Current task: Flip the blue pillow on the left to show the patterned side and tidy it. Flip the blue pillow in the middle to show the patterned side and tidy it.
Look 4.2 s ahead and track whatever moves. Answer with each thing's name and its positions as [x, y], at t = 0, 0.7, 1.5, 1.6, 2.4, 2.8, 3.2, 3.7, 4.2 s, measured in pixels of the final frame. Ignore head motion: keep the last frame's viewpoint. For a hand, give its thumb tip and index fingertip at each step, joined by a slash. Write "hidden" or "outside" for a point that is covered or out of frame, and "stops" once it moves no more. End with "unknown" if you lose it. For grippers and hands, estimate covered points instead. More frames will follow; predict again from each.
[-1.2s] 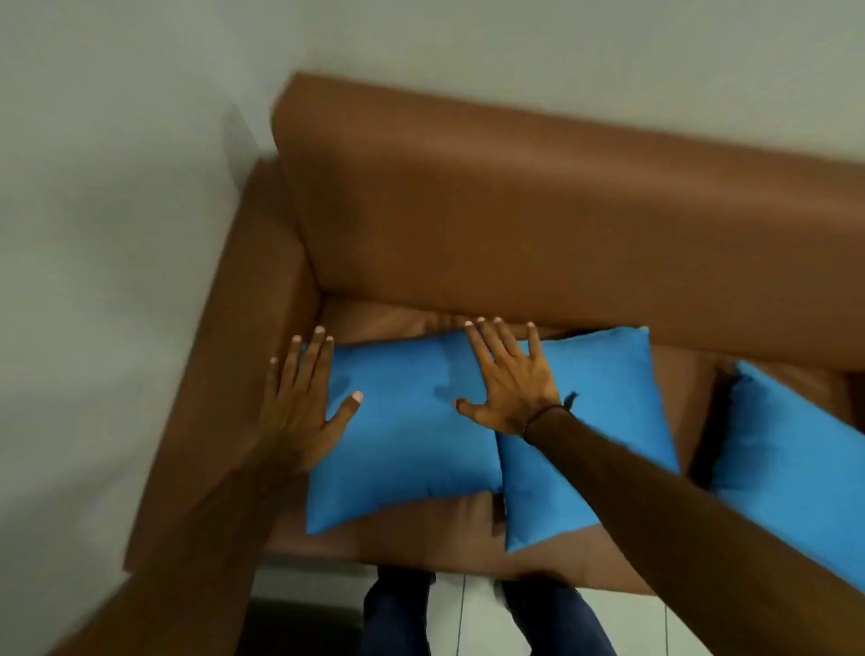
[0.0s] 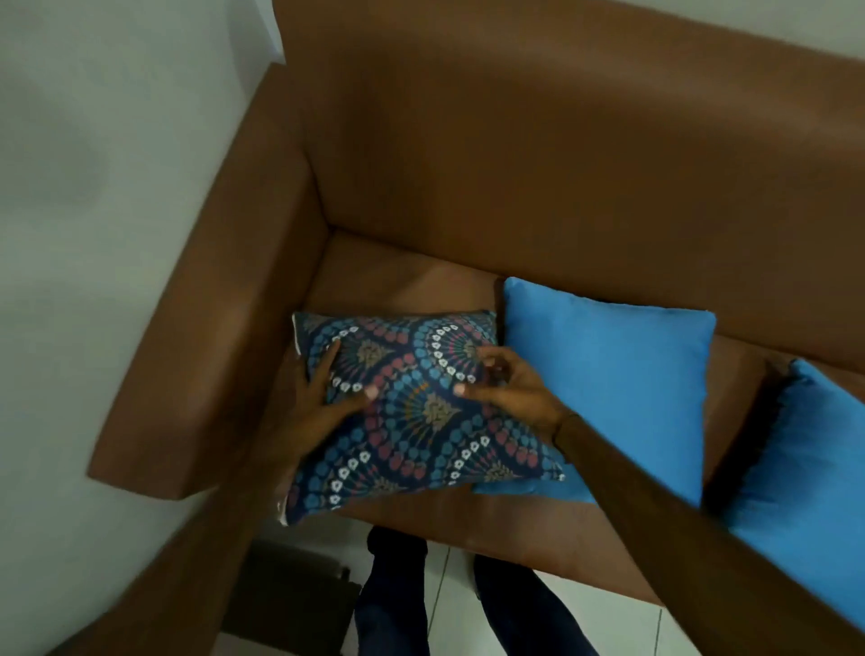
blue pillow with patterned side: [409, 406] [403, 418] [413, 211] [414, 207] [411, 215] stops
blue pillow with patterned side: [611, 385] [611, 385] [611, 385] [611, 385] [592, 401] [606, 442] [657, 487] [585, 480] [636, 437]
left hand: [369, 388]/[336, 341] [344, 363]/[329, 383] [312, 223]/[341, 228] [316, 218]/[347, 226] [521, 362]/[518, 373] [587, 435]/[555, 411] [539, 435]/[567, 429] [599, 499]/[552, 434] [588, 446]/[548, 410]
right hand: [463, 387]/[477, 358] [428, 368]/[480, 356] [407, 190]/[471, 128] [406, 183]/[473, 128] [624, 359]/[696, 353] [702, 407]/[680, 421] [809, 478]/[770, 471] [613, 501]/[676, 474] [698, 472]/[751, 453]

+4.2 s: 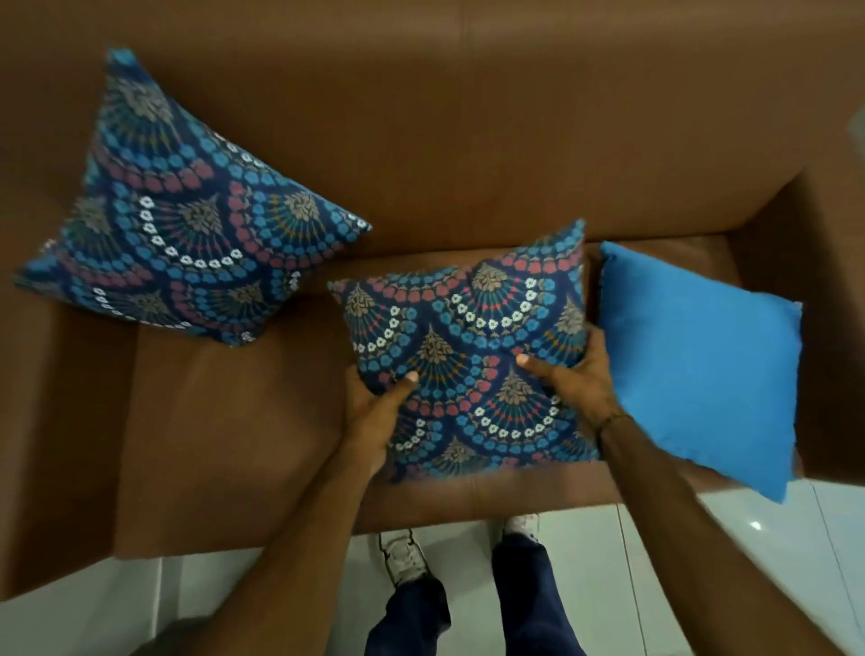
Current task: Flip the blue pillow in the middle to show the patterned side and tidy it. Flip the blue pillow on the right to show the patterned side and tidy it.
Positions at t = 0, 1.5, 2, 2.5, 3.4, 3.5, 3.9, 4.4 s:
blue pillow with patterned side: [476, 358] [458, 197] stops
blue pillow with patterned side: [703, 365] [658, 369] [652, 365] [670, 414] [658, 422] [670, 381] [723, 196] [701, 172]
left hand: [415, 381]/[380, 363] [593, 343]/[582, 335] [674, 340]/[639, 329] [701, 364]/[678, 365] [690, 394]/[626, 384] [701, 368]/[647, 352] [712, 260]/[697, 236] [697, 227]/[661, 221]
right hand: [518, 365]/[562, 332] [677, 294]/[730, 273] [819, 314]/[766, 341] [796, 378]/[782, 354] [763, 382]/[768, 353] [790, 350]/[814, 308] [861, 198]/outside [833, 156]/outside

